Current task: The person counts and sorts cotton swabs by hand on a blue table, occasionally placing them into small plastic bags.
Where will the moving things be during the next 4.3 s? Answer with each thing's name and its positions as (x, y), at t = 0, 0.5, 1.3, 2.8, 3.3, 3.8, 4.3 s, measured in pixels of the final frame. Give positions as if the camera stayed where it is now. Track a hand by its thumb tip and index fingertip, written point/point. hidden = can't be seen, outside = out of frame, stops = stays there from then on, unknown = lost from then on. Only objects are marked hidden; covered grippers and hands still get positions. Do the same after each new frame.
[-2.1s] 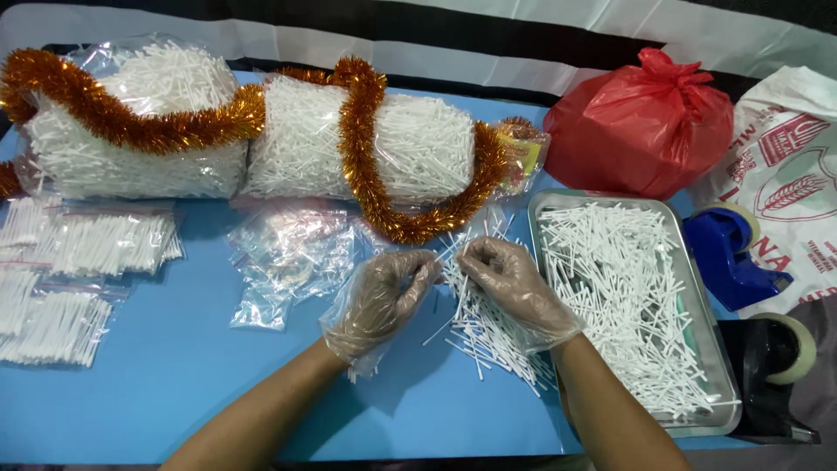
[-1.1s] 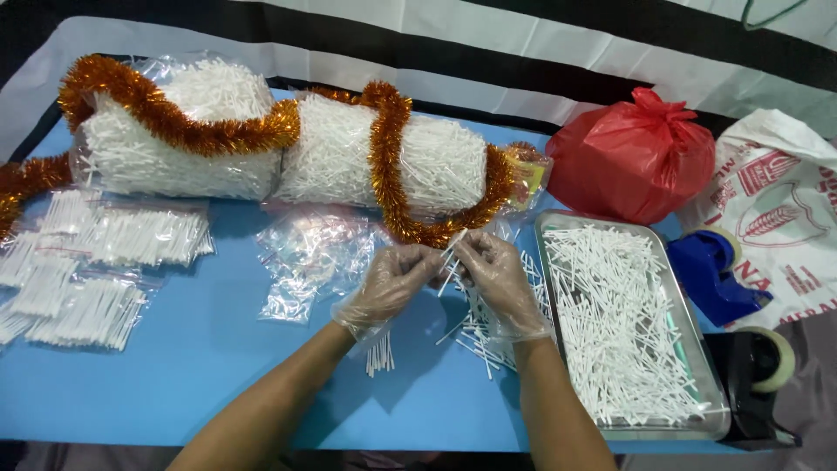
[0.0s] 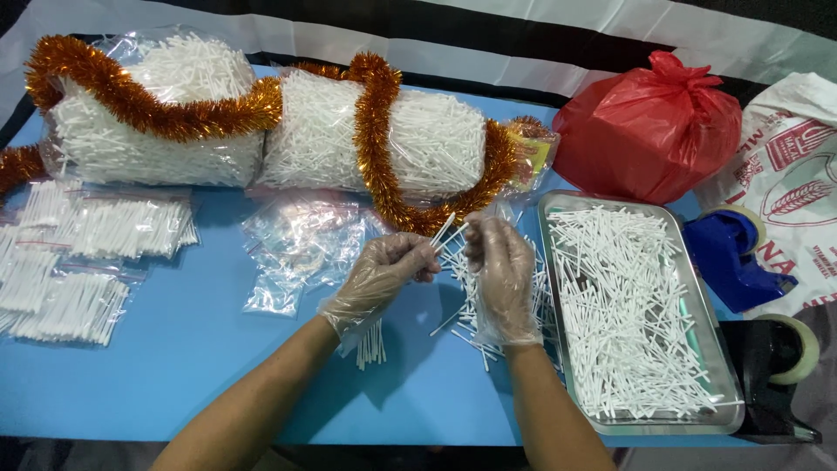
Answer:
small bunch of white cotton swabs: (441, 238) (444, 240) (445, 236) (436, 243) (430, 240) (422, 236) (419, 235)
left hand: (436, 245)/(440, 254) (430, 237)/(442, 243) (430, 236)/(433, 240) (419, 241)/(425, 250) (436, 243)/(437, 227) (435, 233)/(441, 235) (428, 226)/(433, 229)
right hand: (486, 220)/(467, 219) (442, 229)/(445, 248) (466, 229)/(461, 227) (454, 236)/(449, 228) (447, 245)/(440, 255) (428, 247)/(423, 265) (409, 262)/(419, 264)

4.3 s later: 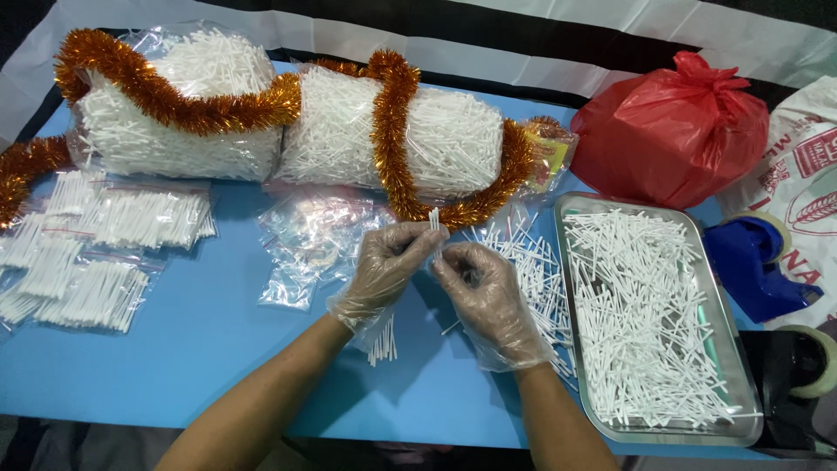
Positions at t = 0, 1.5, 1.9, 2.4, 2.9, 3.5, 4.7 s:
small bunch of white cotton swabs: (434, 233) (438, 242) (440, 242) (439, 245) (451, 256) (451, 251) (453, 244)
left hand: (444, 224)/(449, 227) (441, 236)/(446, 239) (441, 237)/(445, 242) (442, 244)/(446, 236) (449, 256)/(455, 263) (455, 253)/(459, 266) (455, 246)/(462, 248)
right hand: (424, 260)/(433, 262) (496, 266)/(494, 255) (482, 272)/(479, 266) (479, 266)/(472, 258) (482, 250)/(481, 242) (503, 237)/(511, 233) (470, 246)/(470, 237)

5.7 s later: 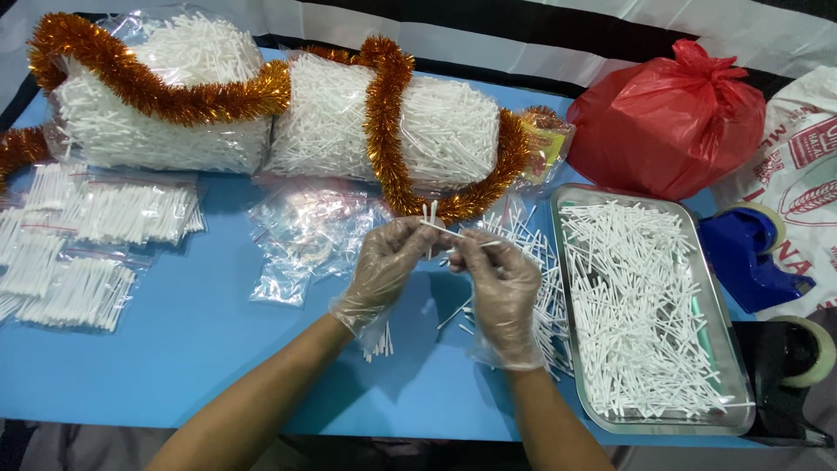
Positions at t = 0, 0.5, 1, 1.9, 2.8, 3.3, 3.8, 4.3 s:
small bunch of white cotton swabs: (430, 225) (427, 221) (435, 226) (449, 246) stops
left hand: (433, 229)/(440, 229) (436, 221)/(443, 217) (444, 227)/(447, 221) (462, 242)/(466, 239) (461, 252)/(466, 251) (469, 251)/(472, 261) (469, 255)/(468, 272) (467, 255)/(468, 272)
right hand: (462, 239)/(463, 235) (439, 248)/(435, 265) (457, 244)/(446, 244) (455, 244)/(454, 253) (449, 241)/(448, 258) stops

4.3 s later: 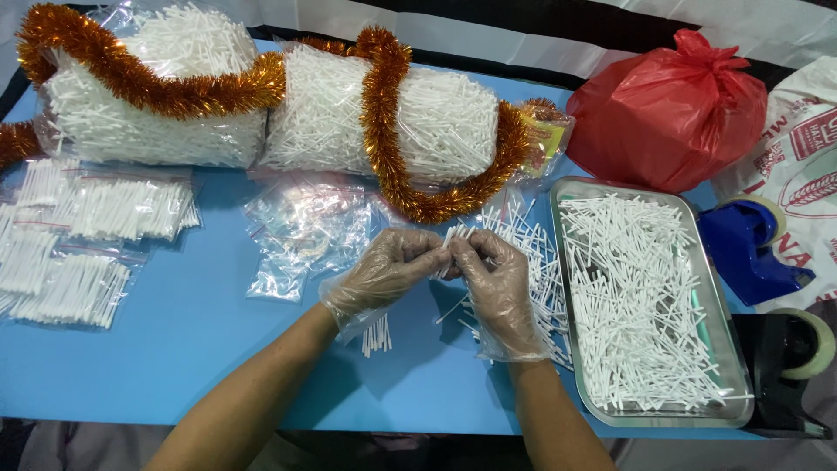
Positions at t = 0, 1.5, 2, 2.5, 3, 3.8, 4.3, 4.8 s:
small bunch of white cotton swabs: (451, 246) (451, 249) (452, 247) (456, 249) (437, 282) (403, 319) (407, 321) (390, 325)
left hand: (467, 249)/(467, 265) (463, 256)/(466, 263) (467, 254)/(472, 256) (471, 258)/(476, 261) (422, 244)/(424, 250) (361, 334)/(354, 327) (361, 339)/(356, 335) (364, 346)/(357, 338)
right hand: (449, 240)/(447, 255) (473, 233)/(458, 220) (445, 237)/(452, 252) (438, 243)/(447, 261) (424, 280)/(430, 293) (406, 311)/(414, 324) (413, 310)/(415, 304) (403, 336)/(406, 329)

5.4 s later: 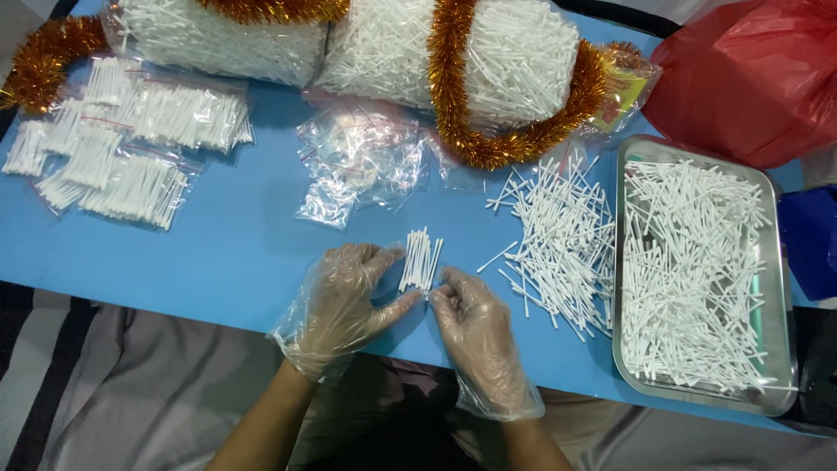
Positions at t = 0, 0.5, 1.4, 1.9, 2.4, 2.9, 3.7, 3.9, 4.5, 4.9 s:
small bunch of white cotton swabs: hidden hidden hidden hidden hidden hidden (479, 195) (481, 173) (477, 181) (483, 185)
left hand: (419, 291)/(404, 247) (427, 297)/(404, 250) (430, 304)/(400, 267) (407, 274)/(396, 267) (401, 269)/(395, 268) (399, 268)/(390, 274) (486, 196)/(482, 214) (489, 170)/(484, 188) (477, 178)/(478, 195) (492, 181)/(494, 193)
right hand: (438, 295)/(442, 268) (443, 292)/(436, 273) (452, 304)/(449, 289) (508, 259)/(509, 246) (494, 204)/(509, 202) (516, 217)/(515, 215) (508, 245)/(518, 244) (538, 220)/(556, 218) (521, 197)/(525, 193) (513, 184)/(509, 193)

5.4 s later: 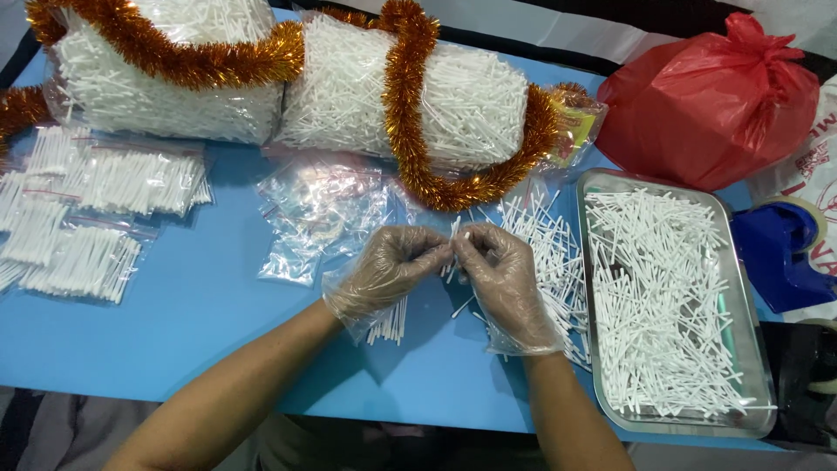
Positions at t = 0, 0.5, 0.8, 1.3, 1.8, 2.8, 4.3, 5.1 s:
small bunch of white cotton swabs: (452, 246) (441, 229) (438, 226) (435, 221) (441, 236) (442, 233) (429, 218) (446, 239)
left hand: (461, 246)/(465, 251) (448, 231)/(448, 245) (452, 230)/(449, 240) (442, 222)/(445, 224) (447, 237)/(453, 245) (438, 236)/(444, 253) (426, 217)/(434, 216) (440, 246)/(444, 257)
right hand: (457, 237)/(455, 246) (489, 219)/(485, 222) (470, 230)/(470, 229) (444, 239)/(440, 250) (456, 239)/(461, 232) (510, 235)/(518, 241) (449, 261)/(449, 273) (481, 232)/(483, 237)

